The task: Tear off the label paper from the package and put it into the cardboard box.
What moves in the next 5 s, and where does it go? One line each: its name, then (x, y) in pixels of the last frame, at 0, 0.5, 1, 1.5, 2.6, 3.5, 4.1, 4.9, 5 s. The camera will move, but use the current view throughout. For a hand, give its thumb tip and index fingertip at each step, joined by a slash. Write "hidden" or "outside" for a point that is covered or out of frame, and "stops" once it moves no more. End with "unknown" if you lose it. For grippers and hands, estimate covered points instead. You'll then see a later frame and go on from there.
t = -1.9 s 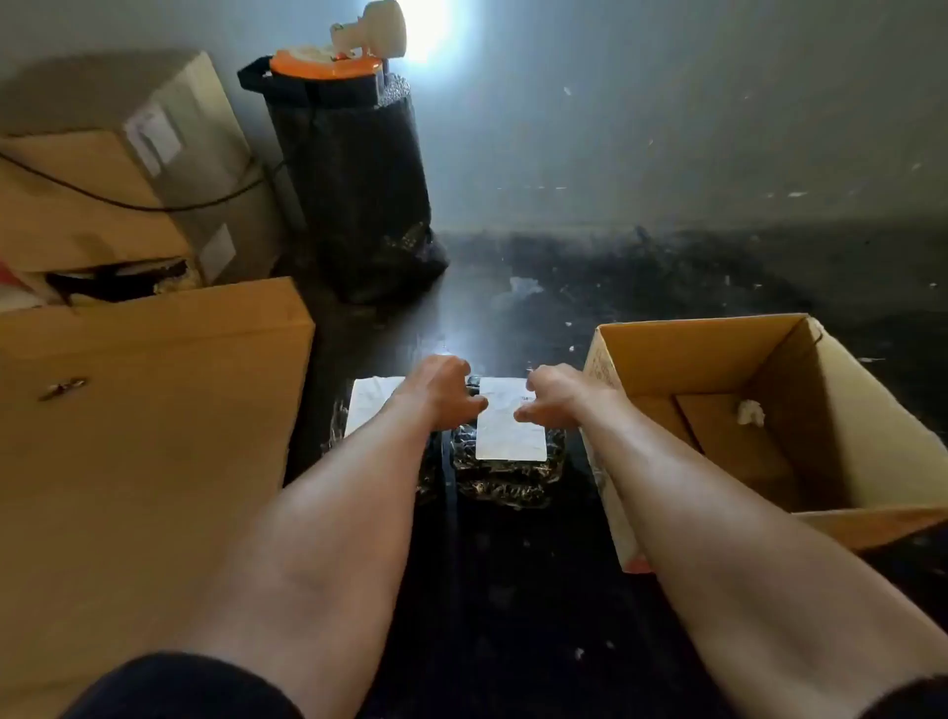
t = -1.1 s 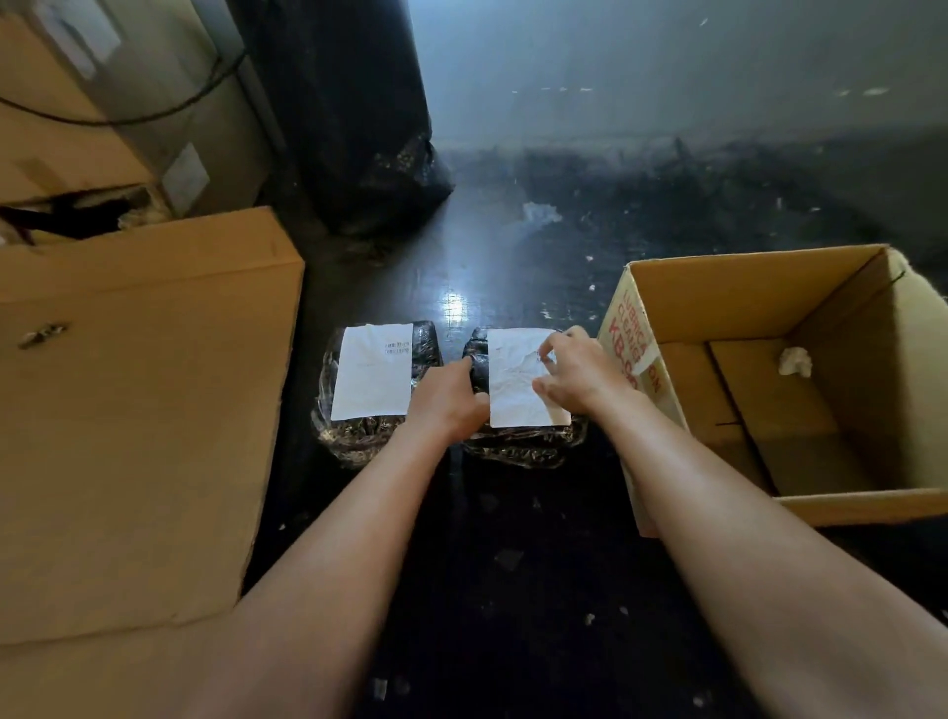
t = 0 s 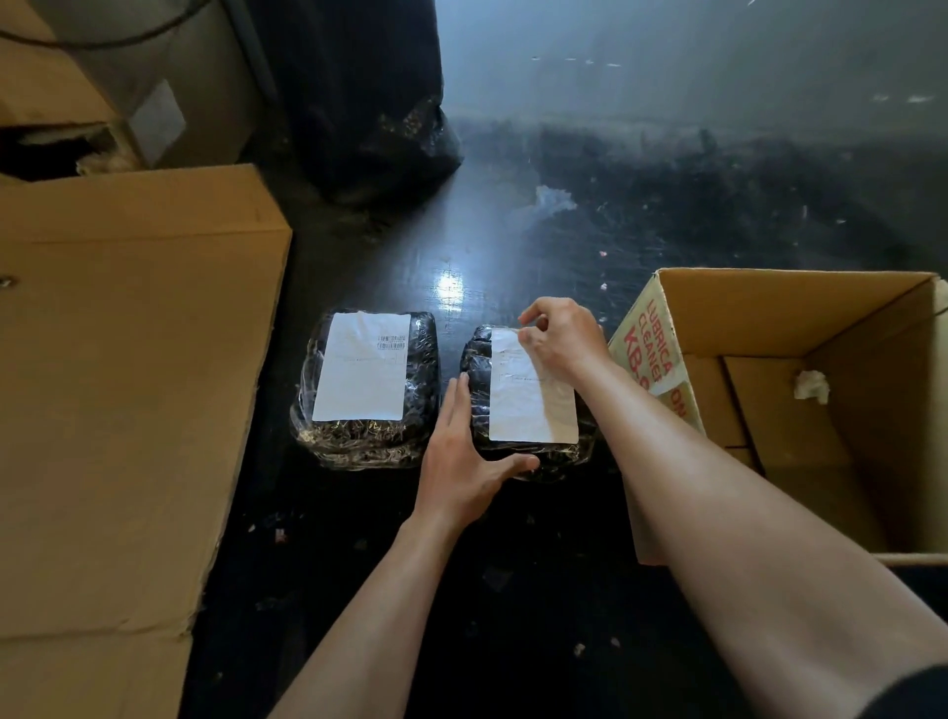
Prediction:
white paper label: (530, 387) (531, 389) (529, 391) (530, 392) (530, 404) (524, 408) (533, 404) (542, 418) (544, 416)
right hand: (521, 329)/(520, 328) (518, 326)/(519, 334) (521, 333)/(515, 338) (528, 336)/(519, 338) (536, 361)/(523, 362) (524, 356)/(518, 360) (522, 359)/(522, 324) (534, 363)/(535, 356) (539, 363)/(538, 354)

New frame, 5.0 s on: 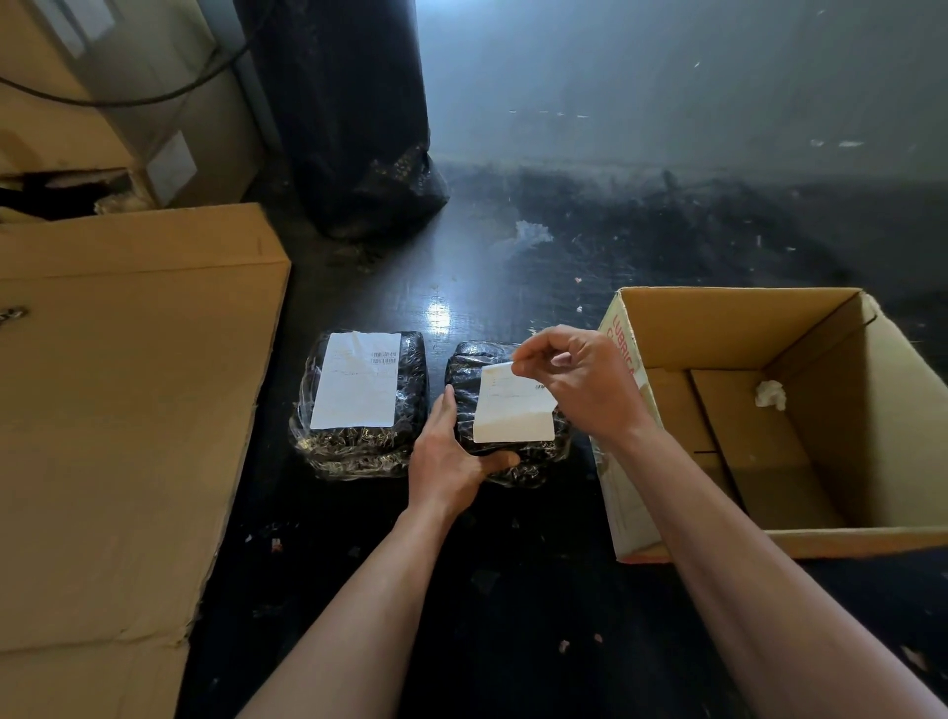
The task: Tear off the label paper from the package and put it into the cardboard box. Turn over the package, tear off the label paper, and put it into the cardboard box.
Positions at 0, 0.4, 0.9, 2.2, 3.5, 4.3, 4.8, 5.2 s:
white paper label: (514, 402) (517, 403) (521, 406) (766, 365) (682, 416) (711, 431) (700, 454) (700, 454)
left hand: (527, 454)/(448, 384) (527, 454)/(447, 384) (522, 456)/(445, 384) (691, 417)/(628, 360) (669, 411)/(640, 357) (675, 409)/(642, 360) (674, 405)/(646, 357) (628, 392)/(602, 365)
right hand: (514, 367)/(513, 359) (525, 363)/(522, 359) (532, 372)/(532, 365) (852, 329)/(853, 325) (762, 386)/(753, 389) (764, 403)/(764, 398) (757, 404)/(752, 395) (691, 391)/(687, 373)

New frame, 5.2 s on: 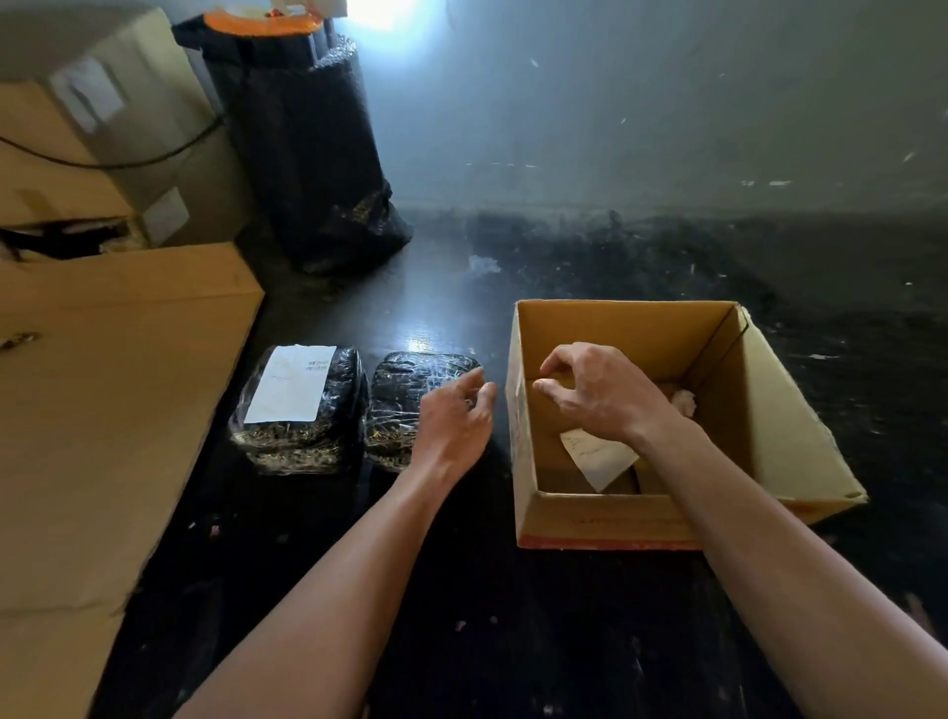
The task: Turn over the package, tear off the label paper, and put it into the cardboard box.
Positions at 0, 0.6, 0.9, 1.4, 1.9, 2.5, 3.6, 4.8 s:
black plastic-wrapped package: (421, 403) (418, 396) (421, 400) (423, 399) (405, 428) (397, 523) (401, 577) (400, 590)
black plastic-wrapped package: hidden hidden hidden hidden hidden (406, 432) (406, 432) (422, 420)
left hand: (492, 383)/(479, 363) (411, 428)/(363, 383) (416, 438)/(366, 383) (406, 444)/(371, 382) (371, 491)/(347, 413) (361, 606)/(336, 496) (364, 647)/(329, 548) (397, 469)/(374, 419)
right hand: (535, 379)/(540, 366) (414, 441)/(457, 382) (412, 444)/(474, 379) (418, 447)/(477, 386) (408, 485)/(462, 418) (391, 607)/(459, 511) (397, 656)/(452, 548) (449, 454)/(450, 433)

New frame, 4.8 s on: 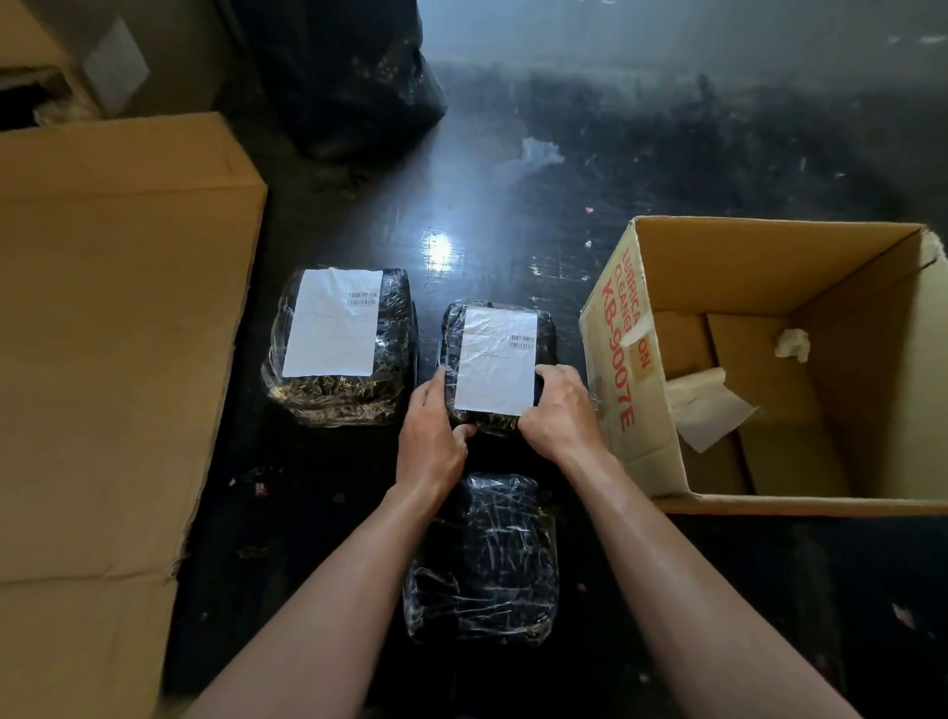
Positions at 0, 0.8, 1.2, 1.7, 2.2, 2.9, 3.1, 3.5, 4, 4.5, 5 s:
white paper label: (496, 360) (496, 364) (494, 366) (492, 368) (492, 368) (489, 372) (490, 374) (489, 377) stops
left hand: (468, 425)/(436, 365) (493, 424)/(437, 345) stops
right hand: (534, 411)/(529, 383) (495, 313)/(491, 312) (497, 310)/(496, 318) (497, 318)/(493, 324) (490, 319)/(487, 318) (488, 333)/(484, 331) (491, 338)/(486, 333) (502, 342)/(494, 337) stops

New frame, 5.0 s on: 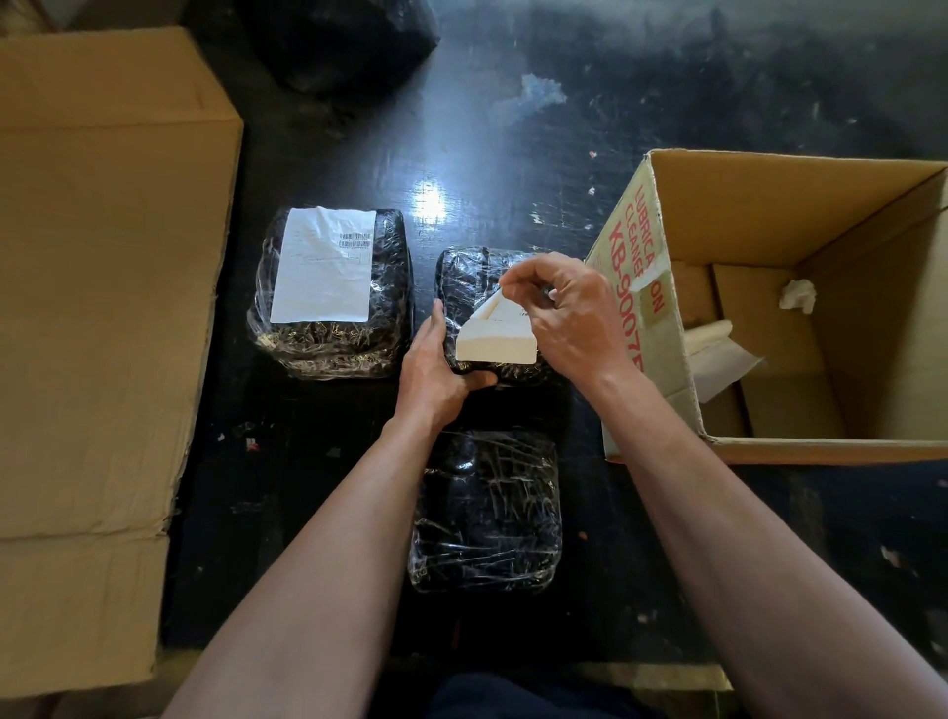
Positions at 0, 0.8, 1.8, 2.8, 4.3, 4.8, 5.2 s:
white paper label: (498, 328) (516, 310) (760, 307) (728, 345) (730, 334) (709, 346) (709, 346)
left hand: (497, 377)/(434, 302) (497, 376)/(435, 302) (685, 298)/(652, 252) (706, 314)/(687, 242) (707, 316)/(681, 241) (676, 304)/(619, 268) (514, 343)/(468, 292)
right hand: (513, 286)/(505, 283) (546, 257)/(536, 249) (856, 277)/(844, 262) (809, 312)/(800, 312) (804, 315)/(797, 308) (755, 289)/(758, 272) (567, 306)/(581, 294)

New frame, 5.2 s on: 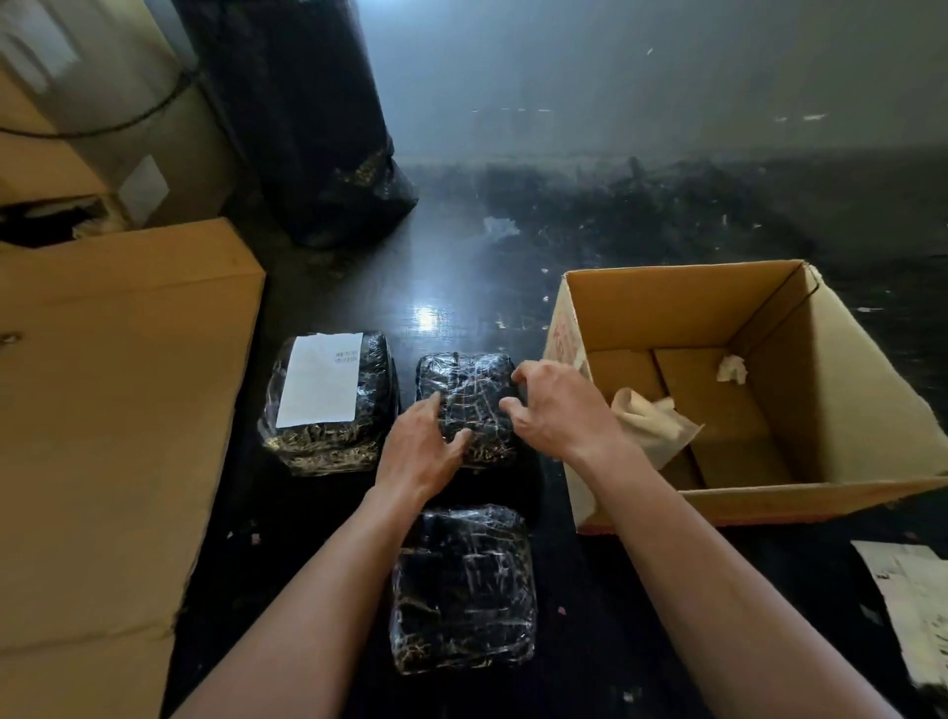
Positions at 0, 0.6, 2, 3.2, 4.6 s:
black plastic-wrapped package: (467, 408) (468, 406) (465, 562) (488, 574) (488, 574)
left hand: (474, 428)/(436, 389) (462, 453)/(405, 398) (459, 679)/(400, 566) (303, 452)/(273, 405) (321, 442)/(270, 381)
right hand: (504, 394)/(518, 383) (481, 458)/(526, 391) (490, 690)/(536, 551) (330, 420)/(351, 393) (328, 341)/(320, 338)

